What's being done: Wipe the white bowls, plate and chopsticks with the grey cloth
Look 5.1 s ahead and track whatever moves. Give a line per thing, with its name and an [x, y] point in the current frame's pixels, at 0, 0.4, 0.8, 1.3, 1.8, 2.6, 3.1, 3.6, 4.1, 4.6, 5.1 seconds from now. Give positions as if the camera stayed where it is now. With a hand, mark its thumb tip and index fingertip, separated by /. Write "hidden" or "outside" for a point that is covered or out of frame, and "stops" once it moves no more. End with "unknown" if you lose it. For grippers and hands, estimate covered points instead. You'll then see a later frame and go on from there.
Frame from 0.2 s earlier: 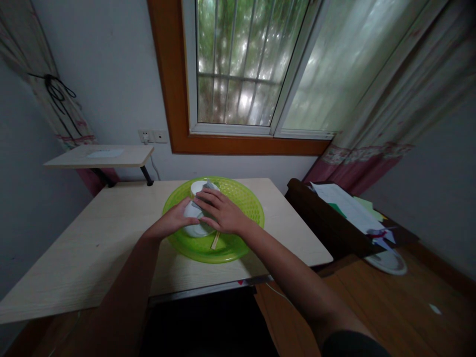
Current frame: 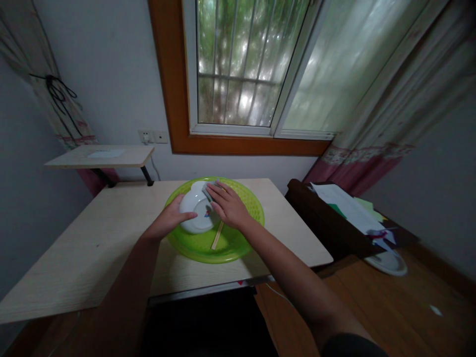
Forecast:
grey cloth: [210, 191] [209, 192] [206, 190] [218, 194] [207, 191] [225, 198] [221, 198] [207, 191] [216, 192] [210, 188] [212, 194]
right hand: [211, 205]/[205, 189] [210, 208]/[204, 191] [205, 217]/[195, 200] [217, 197]/[212, 187] [206, 214]/[195, 200] [215, 202]/[216, 188] [212, 207]/[210, 189] [203, 218]/[193, 200] [213, 202]/[209, 187] [210, 206]/[202, 190] [210, 205]/[204, 189]

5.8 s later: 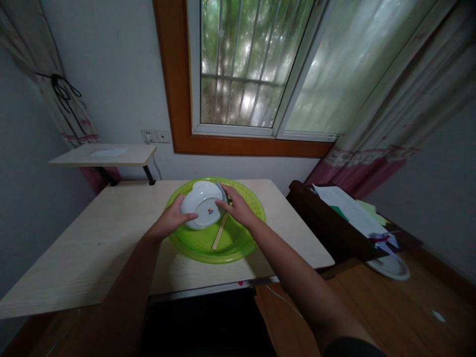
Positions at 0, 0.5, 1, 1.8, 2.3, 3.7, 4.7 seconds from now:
white plate with logo underneath: [202, 207] [204, 209] [202, 212] [198, 204] [199, 213] [202, 217] [202, 216]
grey cloth: [225, 195] [225, 194] [215, 194] [214, 195] [207, 189] [214, 201] [217, 193]
left hand: [199, 213]/[194, 198] [199, 211]/[196, 195] [201, 217]/[196, 203] [197, 208]/[190, 195] [202, 216]/[198, 202] [202, 219]/[199, 210] [202, 217]/[199, 208]
right hand: [217, 201]/[217, 184] [217, 202]/[217, 184] [213, 207]/[209, 187] [216, 202]/[212, 185] [206, 217]/[198, 197] [209, 210]/[205, 193] [213, 203]/[208, 194]

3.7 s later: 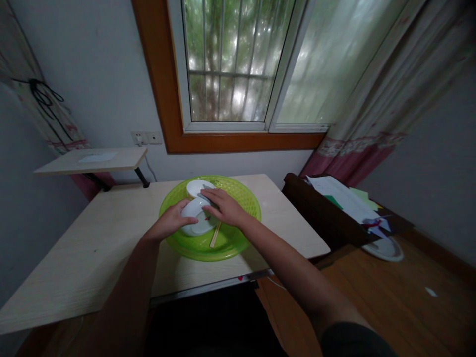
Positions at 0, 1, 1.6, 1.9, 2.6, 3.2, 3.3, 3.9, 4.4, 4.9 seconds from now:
white plate with logo underneath: [198, 216] [198, 215] [198, 214] [198, 214] [198, 214] [196, 216] [196, 216] [195, 202] [198, 204] [197, 208]
grey cloth: [208, 199] [211, 191] [214, 205] [213, 197] [217, 204] [200, 192] [201, 191] [215, 190] [219, 191] [206, 188]
left hand: [198, 218]/[194, 210] [197, 217]/[194, 207] [197, 215]/[193, 207] [198, 216]/[193, 207] [197, 216]/[193, 208] [198, 217]/[197, 206] [199, 216]/[196, 205] [189, 204]/[184, 196] [191, 207]/[182, 195] [193, 211]/[188, 197]
right hand: [204, 209]/[199, 193] [208, 202]/[202, 193] [213, 196]/[212, 199] [211, 198]/[207, 195] [215, 195]/[209, 192] [201, 218]/[189, 204] [201, 216]/[191, 202] [212, 197]/[210, 182] [213, 197]/[212, 181] [207, 205]/[201, 188]

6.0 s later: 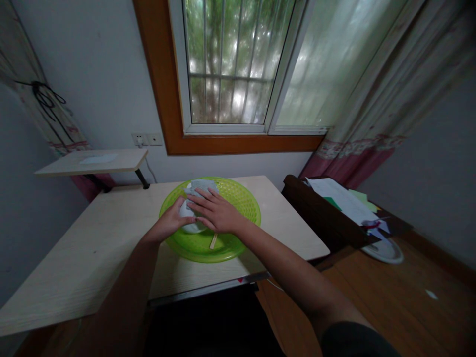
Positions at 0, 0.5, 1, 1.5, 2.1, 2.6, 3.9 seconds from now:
grey cloth: [202, 189] [207, 190] [202, 191] [219, 201] [216, 195] [206, 188] [211, 192]
right hand: [198, 220]/[187, 204] [207, 204]/[203, 188] [202, 210]/[194, 193] [212, 199]/[213, 188] [210, 201]/[208, 187] [205, 207]/[197, 193] [210, 199]/[205, 187]

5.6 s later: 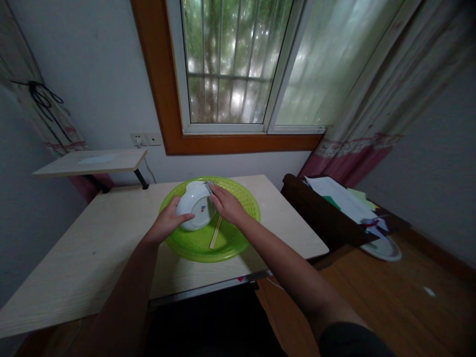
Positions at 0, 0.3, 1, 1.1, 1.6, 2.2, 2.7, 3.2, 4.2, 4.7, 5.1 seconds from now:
grey cloth: [210, 191] [210, 191] [212, 191] [215, 192] [221, 195] [218, 194] [204, 188] [214, 192] [207, 189] [199, 191] [203, 188]
right hand: [211, 197]/[205, 184] [210, 197]/[206, 185] [209, 199]/[206, 186] [209, 199]/[207, 187] [212, 199]/[213, 187] [210, 201]/[210, 188] [202, 216]/[191, 200] [211, 197]/[208, 186] [209, 200]/[203, 186] [199, 222]/[187, 206] [204, 208]/[196, 191]

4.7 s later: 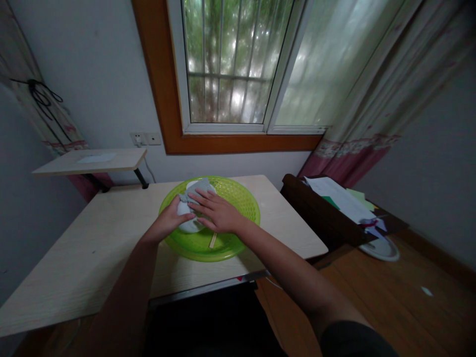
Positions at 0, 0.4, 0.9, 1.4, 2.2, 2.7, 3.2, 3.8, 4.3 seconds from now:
grey cloth: [199, 190] [203, 188] [203, 189] [203, 190] [201, 192] [199, 194] [202, 194] [206, 190] [219, 192]
left hand: [196, 214]/[191, 196] [193, 212]/[188, 196] [193, 212]/[187, 197] [193, 213]/[188, 199] [197, 214]/[192, 200] [198, 217]/[195, 203] [198, 219]/[194, 207] [196, 217]/[191, 206] [190, 213]/[186, 197]
right hand: [199, 222]/[187, 206] [204, 208]/[196, 191] [205, 207]/[199, 188] [206, 204]/[199, 188] [200, 213]/[191, 199] [197, 220]/[186, 206] [202, 205]/[197, 189] [207, 200]/[203, 187] [210, 200]/[211, 185]

